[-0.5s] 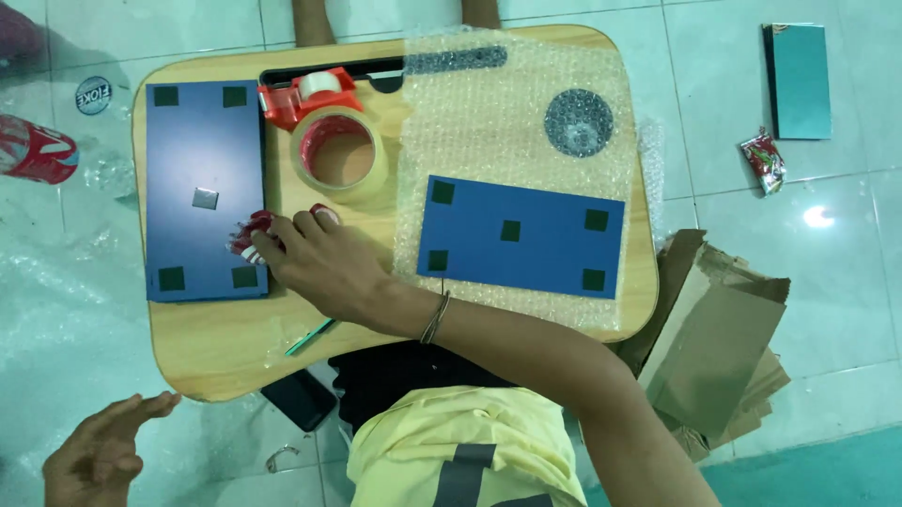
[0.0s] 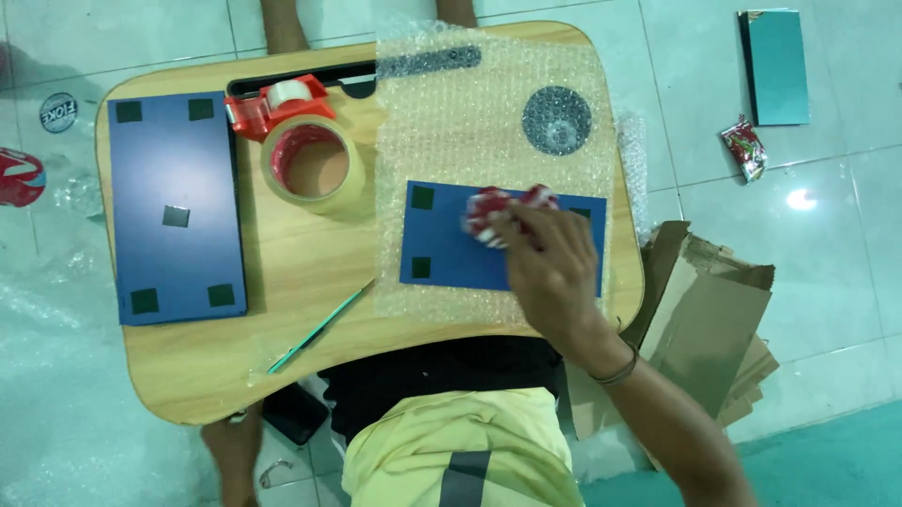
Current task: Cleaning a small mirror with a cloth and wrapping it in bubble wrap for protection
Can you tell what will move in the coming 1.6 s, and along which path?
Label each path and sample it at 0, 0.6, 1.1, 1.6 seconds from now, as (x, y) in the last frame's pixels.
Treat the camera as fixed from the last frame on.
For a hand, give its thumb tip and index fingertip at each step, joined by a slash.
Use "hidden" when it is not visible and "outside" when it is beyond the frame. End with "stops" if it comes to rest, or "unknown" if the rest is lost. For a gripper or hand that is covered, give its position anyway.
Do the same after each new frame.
red and white cloth: (507, 214) (526, 237) (530, 232) (509, 235)
left hand: (263, 402)/(240, 397) (297, 368)/(254, 373) (298, 375)/(249, 400) (297, 377)/(256, 404)
right hand: (502, 236)/(494, 223) (499, 274)/(512, 242) (508, 270)/(520, 233) (477, 282)/(494, 238)

